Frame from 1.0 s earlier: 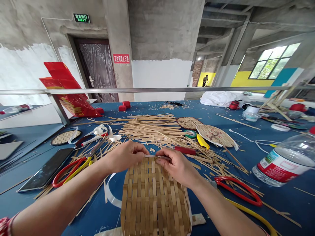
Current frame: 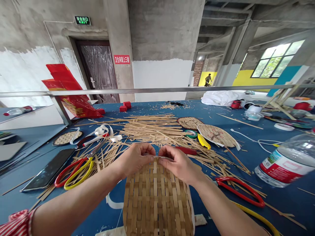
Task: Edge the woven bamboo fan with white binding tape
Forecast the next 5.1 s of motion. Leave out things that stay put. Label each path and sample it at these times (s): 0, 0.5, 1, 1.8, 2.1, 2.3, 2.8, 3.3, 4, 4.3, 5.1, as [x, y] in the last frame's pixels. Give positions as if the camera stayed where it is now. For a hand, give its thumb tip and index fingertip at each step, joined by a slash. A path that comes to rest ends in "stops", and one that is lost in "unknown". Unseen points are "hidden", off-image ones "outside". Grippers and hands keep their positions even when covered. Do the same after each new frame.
woven bamboo fan: [157, 200] [160, 202] [157, 205] [159, 207] [158, 210] [155, 210] [155, 212] [156, 214] [154, 215] [152, 213] [157, 216]
left hand: [156, 158]/[156, 158] [156, 159]/[159, 160] [153, 161]/[157, 162] [155, 161]/[154, 158] [154, 161]/[153, 159] [153, 160]/[152, 159] [154, 162]/[152, 160] [154, 162]/[152, 160] [152, 163]/[151, 161] [150, 162]/[147, 160] [153, 162]/[153, 159]
right hand: [159, 159]/[160, 158] [163, 161]/[164, 160] [162, 161]/[160, 163] [162, 149]/[160, 160] [159, 156]/[162, 165] [170, 149]/[169, 161] [174, 155]/[177, 168] [180, 165]/[184, 176] [181, 175]/[187, 188] [185, 185]/[194, 202] [162, 153]/[160, 158]

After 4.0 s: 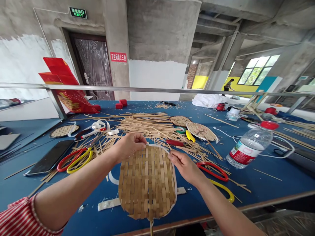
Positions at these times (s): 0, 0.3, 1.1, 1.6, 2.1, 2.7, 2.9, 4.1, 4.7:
white binding tape strip: [153, 146] [151, 144] [151, 143] [124, 150] [142, 144] [127, 152] [127, 152] [149, 145] [148, 145]
left hand: [147, 146]/[146, 145] [145, 145]/[143, 144] [148, 145]/[147, 143] [146, 148]/[148, 146] [132, 148]/[142, 142] [135, 146]/[138, 147] [135, 147]/[138, 148] [150, 149]/[149, 150] [146, 146]/[145, 150]
right hand: [169, 155]/[172, 164] [171, 161]/[177, 173] [154, 137]/[153, 143] [148, 142]/[151, 148] [150, 143]/[154, 148] [149, 144]/[153, 150] [149, 144]/[153, 150] [150, 142]/[155, 149] [149, 146]/[150, 150]

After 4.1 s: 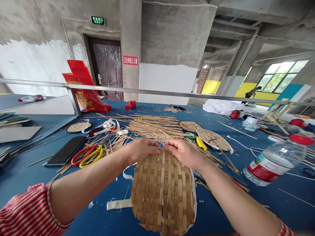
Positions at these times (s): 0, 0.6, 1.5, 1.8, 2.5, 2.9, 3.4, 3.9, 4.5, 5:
woven bamboo fan: [163, 192] [163, 191] [163, 191] [164, 191] [167, 193] [166, 193] [166, 192] [167, 191] [170, 194] [170, 194]
left hand: [163, 153]/[161, 154] [159, 150]/[157, 154] [162, 151]/[160, 154] [162, 151]/[160, 155] [154, 156]/[161, 151] [151, 152]/[156, 152] [160, 152]/[158, 154] [162, 152]/[159, 152] [158, 157]/[160, 156] [158, 156]/[160, 154]

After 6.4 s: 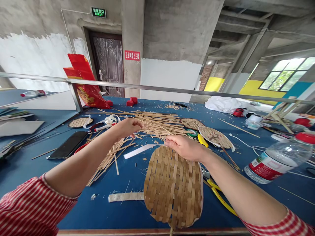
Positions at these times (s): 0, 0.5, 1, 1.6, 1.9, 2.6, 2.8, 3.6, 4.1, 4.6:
woven bamboo fan: [173, 186] [173, 186] [175, 187] [175, 188] [176, 188] [177, 188] [177, 187] [176, 188] [181, 191] [185, 195]
white binding tape strip: [153, 146] [158, 146] [162, 146] [162, 147] [162, 147] [164, 146] [164, 146] [164, 148] [168, 148] [169, 149]
left hand: [144, 130]/[144, 130] [154, 149]/[156, 144] [159, 149]/[161, 152] [163, 149]/[160, 155] [164, 149]/[160, 155] [165, 148]/[162, 151] [165, 147]/[162, 148] [166, 150]/[163, 150] [165, 150]/[167, 151] [168, 153]/[168, 153]
right hand: [164, 142]/[171, 149] [165, 143]/[171, 149] [166, 143]/[175, 150] [167, 144]/[176, 150] [166, 142]/[172, 150] [168, 143]/[173, 151] [167, 147]/[168, 149] [167, 148]/[169, 154] [171, 142]/[175, 150] [171, 149]/[176, 152]

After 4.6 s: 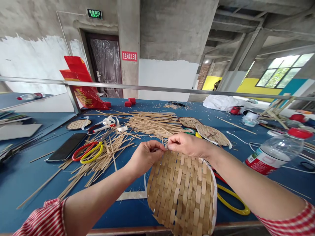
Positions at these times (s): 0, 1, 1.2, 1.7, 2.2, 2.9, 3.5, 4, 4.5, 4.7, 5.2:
woven bamboo fan: [181, 191] [182, 190] [182, 191] [182, 190] [181, 189] [185, 193] [187, 192] [188, 192] [187, 192] stops
white binding tape strip: [166, 148] [163, 150] [163, 150] [165, 150] [165, 152] [161, 153] [157, 156] [166, 152] [165, 155] stops
left hand: [164, 151]/[165, 152] [157, 157]/[162, 154] [158, 158]/[163, 156] [165, 157]/[163, 159] [168, 157]/[164, 159] [158, 157]/[163, 153] [148, 144]/[150, 143] [159, 154]/[164, 155] [161, 157]/[162, 161] [160, 160]/[162, 164] [161, 164]/[164, 169]
right hand: [168, 147]/[173, 151] [167, 145]/[175, 150] [167, 145]/[175, 150] [168, 145]/[179, 149] [166, 149]/[176, 154] [167, 149]/[178, 154] [168, 148]/[177, 155] [171, 149]/[180, 154] [170, 149]/[176, 156] stops

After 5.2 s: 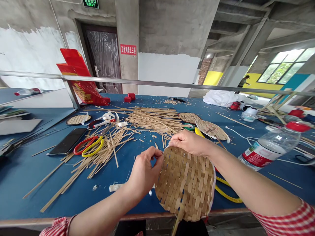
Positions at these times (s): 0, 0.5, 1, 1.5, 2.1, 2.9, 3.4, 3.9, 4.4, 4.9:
woven bamboo fan: [185, 183] [184, 182] [185, 183] [192, 187] [175, 188] outside outside outside outside outside
white binding tape strip: [165, 149] [166, 150] [168, 151] [172, 152] [185, 147] [172, 193] [166, 198] [166, 204] [167, 204] [163, 202]
left hand: [161, 156]/[163, 160] [161, 160]/[165, 162] [161, 164]/[166, 166] [172, 165]/[171, 161] [167, 156]/[169, 148] [166, 205]/[170, 191] [167, 212]/[171, 196] [166, 216]/[172, 199] [157, 204]/[163, 204] [146, 206]/[147, 212]
right hand: [168, 143]/[176, 150] [169, 144]/[178, 151] [168, 146]/[176, 151] [173, 144]/[182, 151] [177, 141]/[182, 149] [179, 190]/[184, 204] [178, 195]/[182, 212] [174, 201]/[180, 216] [176, 203]/[185, 220] [178, 201]/[190, 218]

